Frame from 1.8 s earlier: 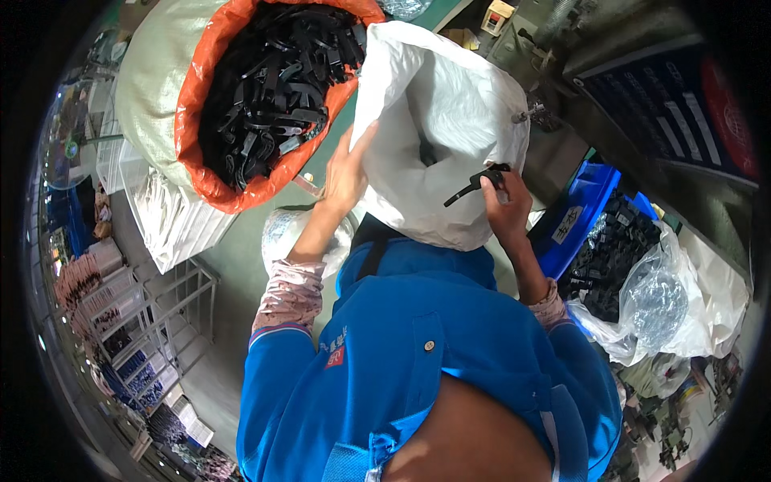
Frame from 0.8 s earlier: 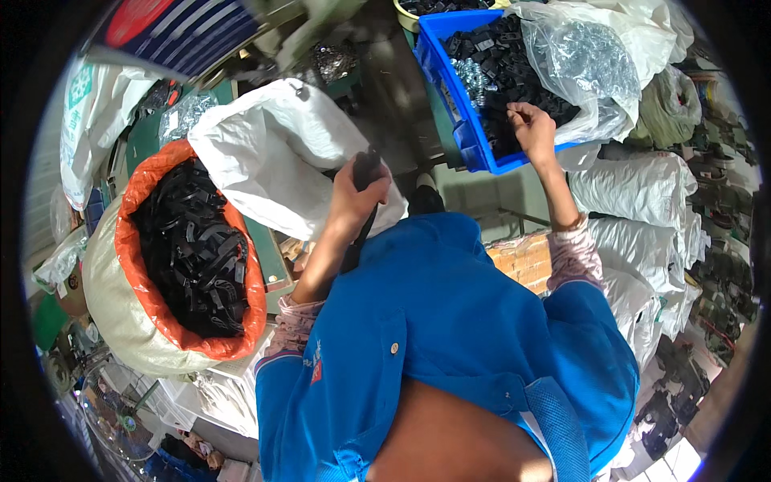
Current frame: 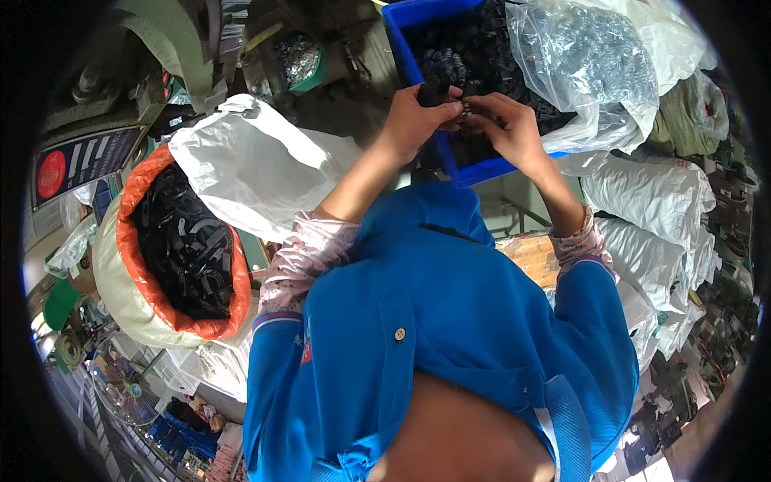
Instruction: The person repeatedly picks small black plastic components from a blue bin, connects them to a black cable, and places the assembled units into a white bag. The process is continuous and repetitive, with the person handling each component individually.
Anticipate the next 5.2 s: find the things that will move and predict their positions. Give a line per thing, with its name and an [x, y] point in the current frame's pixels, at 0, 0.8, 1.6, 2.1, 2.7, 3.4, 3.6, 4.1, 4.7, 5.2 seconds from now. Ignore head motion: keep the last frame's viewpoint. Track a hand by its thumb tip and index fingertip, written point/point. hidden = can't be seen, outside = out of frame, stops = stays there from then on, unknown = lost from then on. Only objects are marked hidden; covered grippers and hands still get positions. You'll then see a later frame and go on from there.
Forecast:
curved black plastic handle: [431, 95] [382, 106] [296, 155] [297, 174] [315, 172] [332, 179] [332, 180] [334, 162] [339, 127] [332, 169]
small black plastic slider: hidden [473, 120] [336, 120] [318, 117] [326, 99] [325, 125] [328, 130] [331, 131] [343, 104] hidden
small metal spring: [464, 110] [426, 105] [321, 133] [305, 132] [320, 112] [328, 141] hidden hidden hidden hidden
left hand: [456, 104]/[457, 94] [418, 111]/[419, 97] [321, 139]/[314, 134] [292, 144]/[295, 134] [299, 162]/[305, 145] [337, 171]/[327, 144] [337, 170]/[330, 146] [345, 158]/[325, 145] [350, 130]/[334, 137] [337, 156]/[329, 178]
right hand: [477, 115]/[471, 96] [468, 113]/[466, 99] [349, 119]/[338, 104] [327, 105]/[323, 102] [337, 82]/[326, 84] [326, 112]/[318, 106] [328, 119]/[320, 112] [337, 124]/[333, 120] [362, 103]/[351, 104] outside

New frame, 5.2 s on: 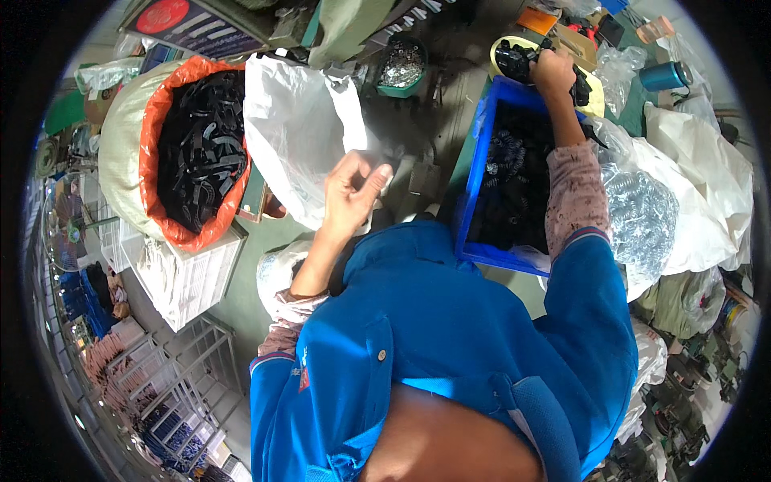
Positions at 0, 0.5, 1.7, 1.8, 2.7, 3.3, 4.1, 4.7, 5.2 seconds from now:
curved black plastic handle: [372, 177] [366, 138] [340, 88] [346, 89] [337, 90] [453, 68] hidden hidden hidden
curved black plastic handle: hidden hidden hidden hidden hidden hidden [214, 153] [359, 169] [453, 165]
black plastic hinge piece: [545, 51] [405, 123] [370, 83] [377, 83] [363, 83] hidden hidden hidden hidden
left hand: [384, 170]/[365, 183] [372, 152]/[352, 158] [331, 99]/[337, 72] [338, 102]/[346, 72] [330, 106]/[330, 90] [220, 138]/[200, 128] [181, 151]/[195, 133] [380, 138]/[380, 133] [475, 178]/[476, 174]
right hand: [533, 57]/[545, 56] [413, 131]/[410, 111] [374, 92]/[373, 75] [377, 92]/[379, 76] [430, 95]/[424, 77] [445, 76]/[447, 67] [357, 75]/[350, 76] [513, 186]/[525, 176] [518, 191]/[521, 183]

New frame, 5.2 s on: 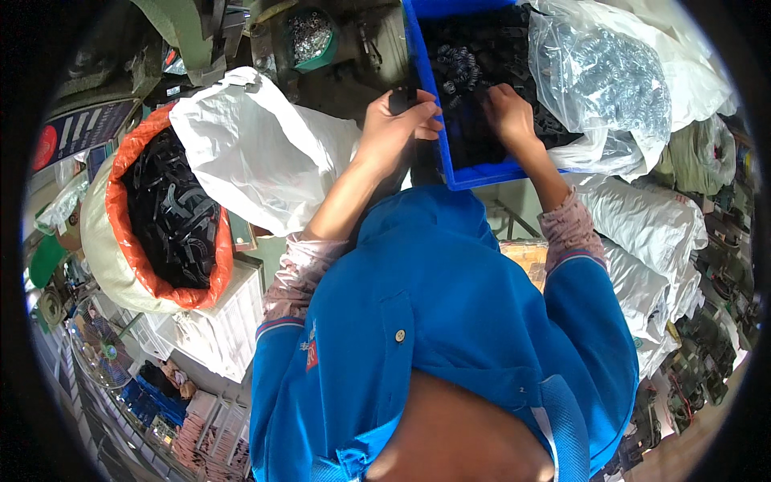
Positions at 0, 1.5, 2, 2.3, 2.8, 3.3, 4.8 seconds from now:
curved black plastic handle: [402, 102] [391, 117] [372, 126] [338, 142] [317, 144] [306, 138] [364, 163]
small black plastic slider: hidden [423, 111] [391, 112] [347, 120] [358, 111] [357, 100] [367, 96]
small metal spring: hidden hidden [398, 108] [353, 109] [340, 119] [340, 107] [370, 118]
left hand: [431, 105]/[431, 100] [422, 125]/[416, 104] [399, 125]/[389, 105] [362, 127]/[340, 105] [334, 131]/[324, 122] [328, 120]/[324, 116] [370, 149]/[367, 120]
right hand: [487, 100]/[487, 92] [481, 90]/[478, 86] [413, 107]/[403, 101] [358, 93]/[353, 89] [369, 103]/[360, 105] [370, 91]/[362, 90] [370, 82]/[360, 81]

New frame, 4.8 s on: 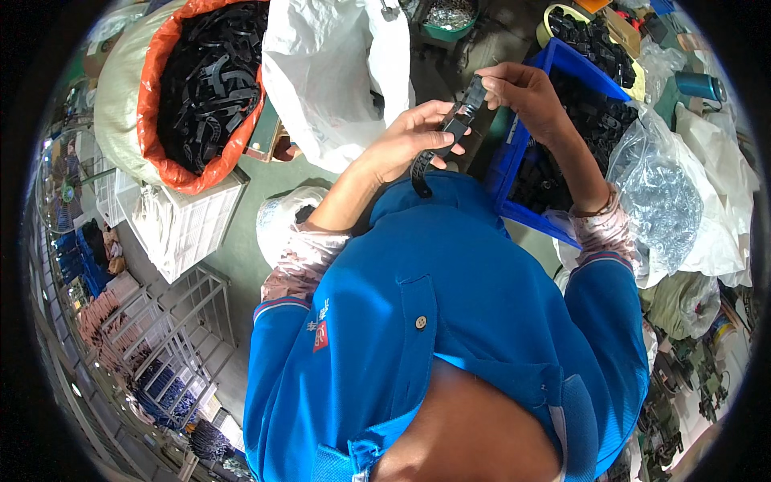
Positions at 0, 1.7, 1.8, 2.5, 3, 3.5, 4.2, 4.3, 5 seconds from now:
curved black plastic handle: [437, 145] [451, 137] [453, 133] [420, 120] [405, 66] [377, 67] [380, 16] stops
small black plastic slider: [476, 92] [471, 126] [468, 122] hidden hidden hidden hidden hidden hidden
black plastic hinge piece: hidden hidden hidden [574, 29] [467, 48] [422, 57] [414, 14] [419, 12] [420, 15]
left hand: [453, 137]/[462, 110] [461, 143]/[450, 130] [459, 139]/[448, 135] [428, 115]/[416, 127] [410, 84]/[389, 91] [378, 87]/[359, 87] [368, 29]/[373, 12] [373, 26]/[376, 9] [370, 29]/[367, 16]
right hand: [489, 83]/[477, 75] [486, 124]/[477, 123] [485, 121]/[474, 120] [575, 40]/[581, 35] [492, 48]/[481, 33] [429, 68]/[422, 49] [413, 29]/[417, 12] [415, 25]/[421, 9] [468, 31]/[472, 18]

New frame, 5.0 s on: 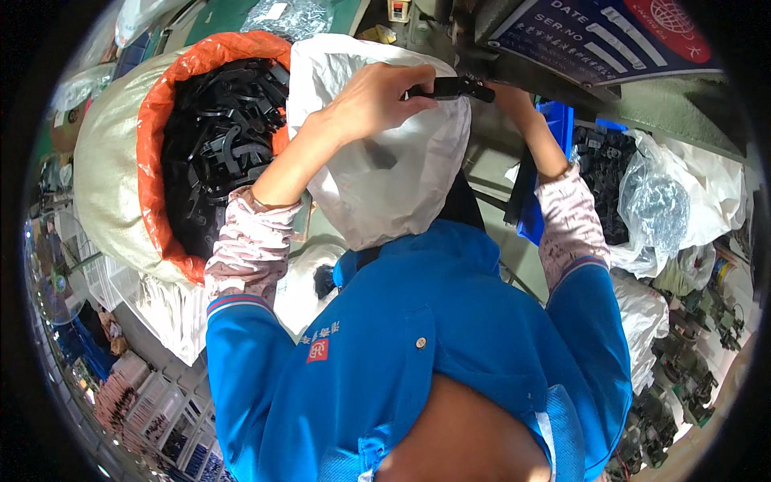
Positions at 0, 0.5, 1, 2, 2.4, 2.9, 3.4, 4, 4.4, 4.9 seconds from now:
curved black plastic handle: [443, 88] [460, 81] [509, 67] hidden hidden hidden hidden hidden hidden hidden
curved black plastic handle: hidden hidden hidden [248, 141] [474, 148] [579, 198] [566, 188] [505, 172] [478, 177] [467, 166]
small black plastic slider: hidden hidden hidden hidden hidden hidden hidden [550, 165] [513, 159] [514, 161]
small metal spring: hidden hidden hidden hidden hidden [578, 214] [587, 194] [528, 169] [505, 163] [499, 163]
black plastic hinge piece: [479, 92] [493, 81] hidden hidden hidden hidden hidden hidden hidden hidden
left hand: [430, 104]/[422, 88] [448, 104]/[441, 81] [275, 165]/[275, 146] [212, 120]/[219, 101] [501, 154]/[495, 147] [582, 209]/[593, 192] [574, 199]/[583, 184] [527, 182]/[531, 163] [506, 180]/[506, 163] [499, 166]/[491, 158]
right hand: [481, 81]/[481, 66] [485, 78]/[481, 60] [495, 67]/[502, 67] [458, 123]/[458, 113] [564, 187]/[563, 184] [590, 205]/[585, 197] [597, 203]/[593, 190] [562, 158]/[542, 156] [532, 153]/[514, 153] [529, 165]/[518, 149]

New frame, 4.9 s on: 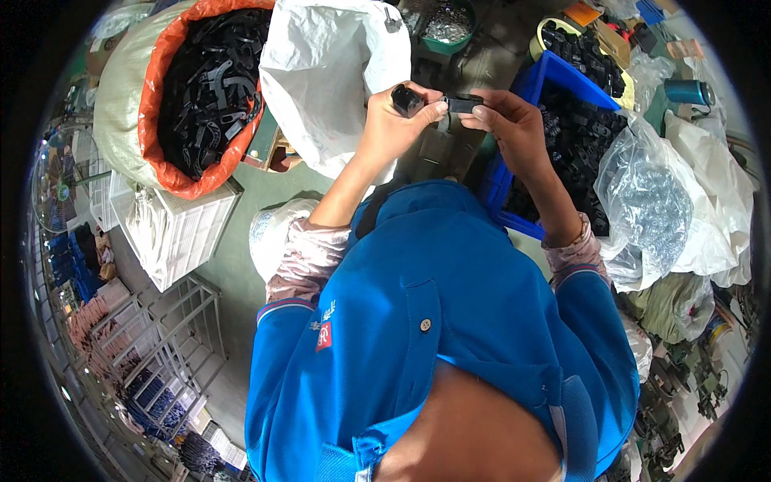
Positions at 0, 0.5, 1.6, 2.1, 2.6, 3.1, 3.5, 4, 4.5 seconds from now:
curved black plastic handle: [407, 101] [408, 112] [435, 138] [455, 113] [428, 120] [430, 104] [417, 76] [392, 74] [377, 60]
small black plastic slider: [464, 105] [485, 93] [470, 100] [473, 103] hidden hidden hidden hidden hidden
small metal spring: [445, 104] [466, 91] hidden hidden hidden hidden hidden hidden hidden
black plastic hinge piece: hidden hidden hidden hidden hidden hidden [494, 58] [433, 62] [418, 51]
left hand: [442, 105]/[437, 99] [407, 90]/[420, 91] [452, 135]/[462, 112] [467, 118]/[457, 104] [438, 116]/[423, 125] [434, 113]/[419, 120] [422, 97]/[400, 102] [394, 88]/[373, 91] [379, 70]/[374, 59]
right hand: [479, 110]/[472, 95] [504, 95]/[488, 84] [484, 94]/[475, 85] [489, 103]/[479, 98] [598, 54]/[602, 43] [593, 58]/[594, 45] [509, 70]/[504, 52] [442, 72]/[439, 51] [421, 59]/[418, 42]

